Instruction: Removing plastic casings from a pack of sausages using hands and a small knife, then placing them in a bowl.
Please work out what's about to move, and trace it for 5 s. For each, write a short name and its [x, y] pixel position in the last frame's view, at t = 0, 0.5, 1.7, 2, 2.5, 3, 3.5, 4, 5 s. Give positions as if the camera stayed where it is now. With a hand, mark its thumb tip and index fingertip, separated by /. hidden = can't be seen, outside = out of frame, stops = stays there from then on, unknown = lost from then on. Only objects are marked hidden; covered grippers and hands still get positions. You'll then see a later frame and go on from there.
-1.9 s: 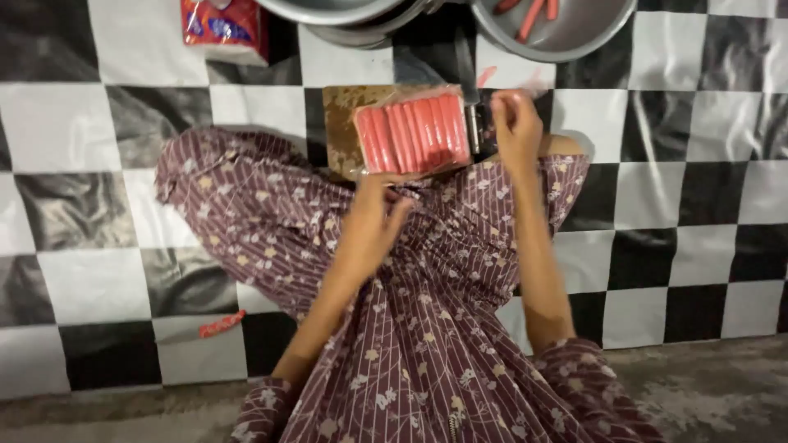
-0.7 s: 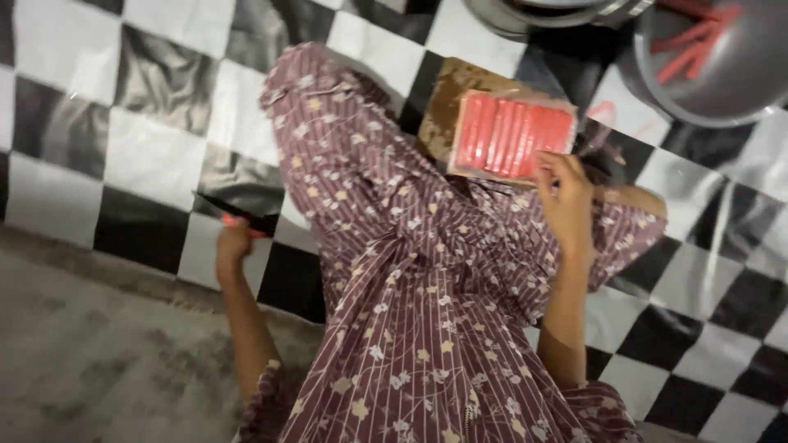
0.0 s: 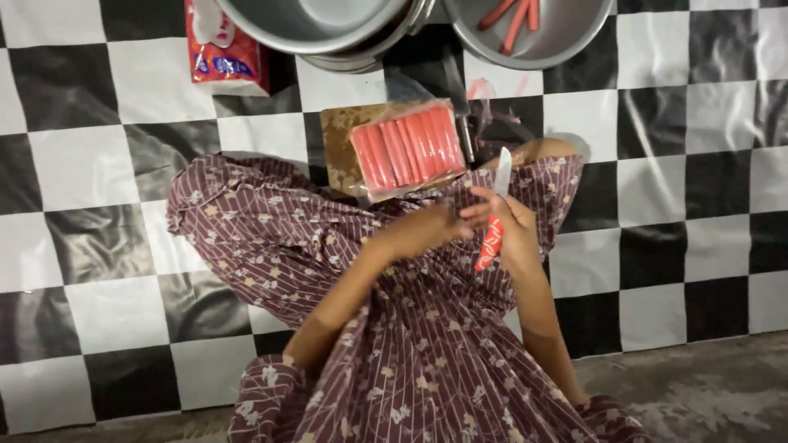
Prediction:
small knife with red patterned handle: [496, 212] [484, 216] [522, 273] [522, 272] [518, 273] [514, 248] [511, 267] [520, 274] [507, 270]
left hand: [466, 239]/[455, 239] [428, 176]/[404, 135] [422, 257]/[436, 247] [421, 262]/[431, 250] [425, 262]/[431, 250] [437, 261]/[435, 255] [424, 257]/[421, 244] [428, 260]/[426, 247] [426, 264]/[422, 245]
right hand: [497, 197]/[476, 187] [484, 203]/[465, 194] [479, 280]/[477, 247] [482, 274]/[479, 247] [475, 270]/[473, 243] [488, 235]/[490, 208] [470, 263]/[467, 234] [475, 272]/[473, 244] [463, 264]/[463, 233]

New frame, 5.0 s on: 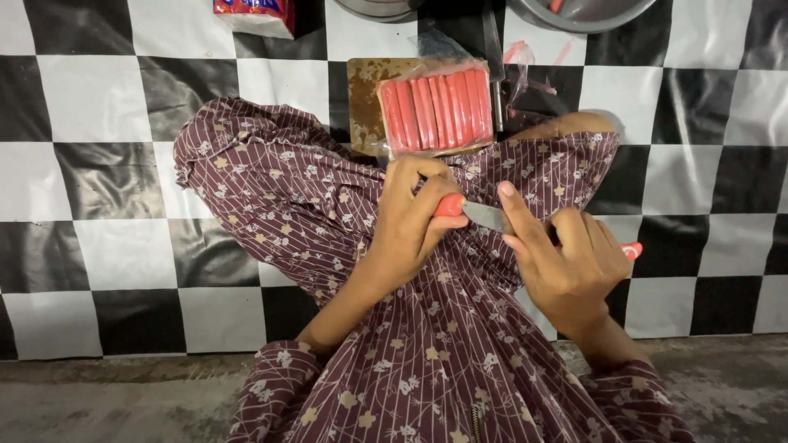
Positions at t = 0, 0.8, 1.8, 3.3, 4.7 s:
small knife with red patterned handle: [549, 233] [532, 202] [516, 193] [515, 138] [593, 44]
pink sausage: [443, 204] [464, 221] [473, 174] [378, 147] hidden
clear plastic sausage casing: hidden hidden [475, 184] [491, 132] hidden
left hand: [465, 216]/[459, 195] [486, 218]/[495, 207] [487, 214]/[469, 183] [345, 142]/[349, 140] [348, 149]/[344, 140]
right hand: [502, 221]/[508, 186] [494, 189]/[497, 159] [477, 198]/[477, 192] [481, 127]/[491, 109] [583, 9]/outside

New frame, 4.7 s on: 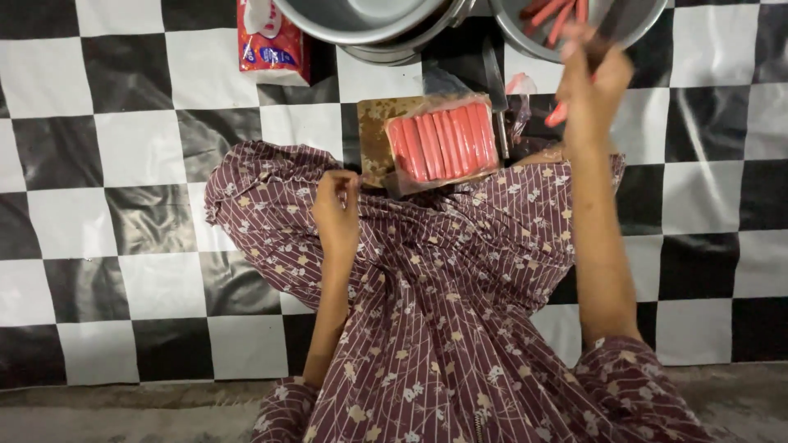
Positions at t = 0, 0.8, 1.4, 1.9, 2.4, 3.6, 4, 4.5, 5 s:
small knife with red patterned handle: [581, 80] [543, 192] [541, 199] [549, 221] [545, 235] [516, 220] [533, 193] [507, 214] [536, 189]
pink sausage: hidden hidden hidden [456, 175] [452, 196] [442, 188] [457, 204] stops
left hand: [357, 184]/[353, 176] [479, 154]/[463, 108] [475, 147]/[465, 110] [470, 180]/[473, 162] [469, 195]/[475, 178] [462, 182]/[445, 188] [476, 205]/[465, 200] [476, 212]/[470, 203] [472, 211]/[474, 194]
right hand: [568, 50]/[567, 32] [531, 183]/[524, 175] [535, 188]/[524, 179] [532, 221]/[519, 189] [520, 236]/[503, 204] [491, 205]/[486, 173] [515, 183]/[503, 167] [487, 198]/[485, 196] [517, 182]/[505, 179]

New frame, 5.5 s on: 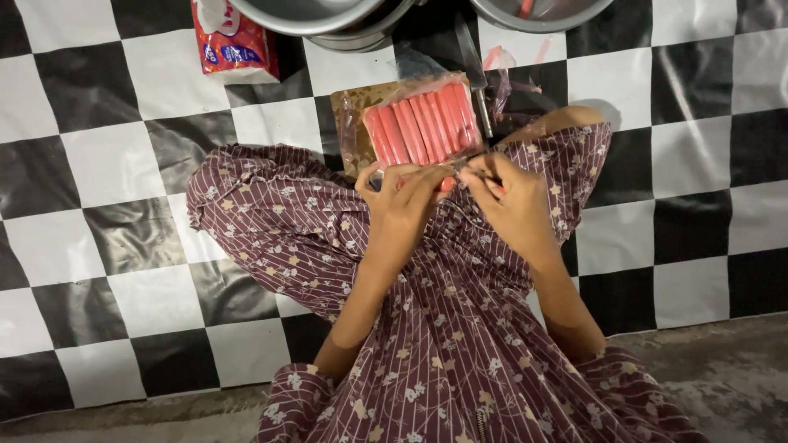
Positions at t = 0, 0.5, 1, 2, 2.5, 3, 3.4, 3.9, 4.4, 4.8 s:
small knife with red patterned handle: [492, 183] [483, 187] [482, 183] [476, 176] [471, 183] [473, 175] [507, 168] [541, 149] [505, 170] [497, 170]
pink sausage: [436, 185] [436, 185] [438, 187] [432, 190] [433, 175] [430, 173] [447, 163] [512, 151] [458, 181] [431, 177]
clear plastic sausage casing: hidden hidden hidden hidden [431, 175] [415, 172] [399, 163] [488, 148] [477, 172] [464, 171]
left hand: [448, 188]/[445, 174] [446, 185]/[445, 173] [452, 193]/[447, 174] [442, 196]/[439, 180] [440, 181]/[431, 174] [408, 172]/[408, 174] [373, 155]/[377, 155] [389, 148]/[371, 137] [464, 178]/[468, 164] [420, 149]/[435, 152]
right hand: [461, 176]/[466, 170] [452, 186]/[461, 188] [458, 180]/[455, 186] [455, 179]/[449, 190] [445, 177]/[448, 179] [442, 169]/[443, 171] [482, 159]/[482, 158] [505, 148]/[512, 145] [480, 170]/[478, 172] [476, 169]/[473, 174]

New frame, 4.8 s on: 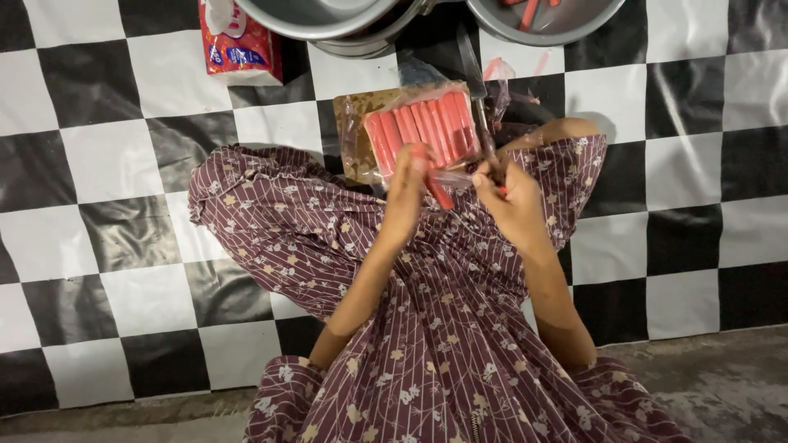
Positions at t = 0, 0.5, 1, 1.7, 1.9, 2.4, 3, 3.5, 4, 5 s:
small knife with red patterned handle: [497, 178] [557, 161] [562, 170] [512, 180] [507, 186] [499, 191] [474, 209] [483, 216] [483, 206] [479, 212]
pink sausage: [432, 183] [330, 163] [467, 47] hidden hidden hidden hidden hidden hidden hidden
pink sausage: hidden hidden hidden hidden hidden hidden [388, 170] [406, 182] [402, 182] [395, 184]
clear plastic sausage casing: [465, 178] [508, 125] stops
left hand: [423, 156]/[437, 159] [292, 160]/[308, 152] [414, 70]/[440, 52] [411, 178]/[391, 108] [410, 181]/[386, 105] [402, 171]/[371, 110] [403, 164]/[373, 138] [424, 177]/[422, 147] [411, 170]/[395, 150] [409, 180]/[403, 168]
right hand: [477, 177]/[474, 182] [537, 137]/[537, 133] [543, 163]/[555, 146] [494, 173]/[498, 159] [491, 179]/[493, 164] [483, 185]/[487, 170] [464, 199]/[452, 165] [460, 217]/[447, 185] [467, 200]/[454, 170] [452, 212]/[440, 186]

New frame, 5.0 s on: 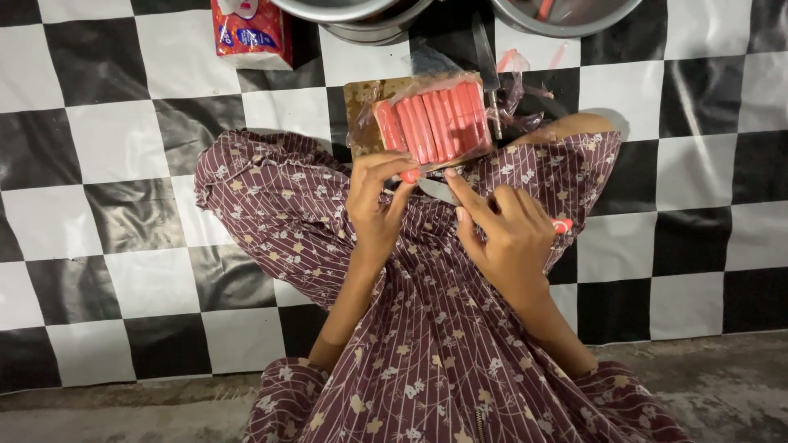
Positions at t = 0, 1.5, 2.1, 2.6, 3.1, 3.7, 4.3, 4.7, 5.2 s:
small knife with red patterned handle: [490, 207] [483, 208] [489, 208] [489, 209] [492, 209] [492, 210] [491, 209] [488, 210] [509, 180]
left hand: [419, 172]/[413, 159] [421, 168]/[409, 166] [425, 169]/[414, 170] [424, 167]/[411, 165] [425, 168]/[412, 167] [426, 167]/[413, 164] [425, 165]/[419, 169] [424, 170]/[420, 175] [427, 178]/[423, 176]
right hand: [463, 206]/[451, 178] [462, 204]/[447, 174] [468, 203]/[453, 176] [466, 206]/[452, 177] [468, 206]/[456, 178] [469, 205]/[456, 177] [468, 200]/[457, 174] [466, 198]/[457, 170] [494, 162]/[489, 131]

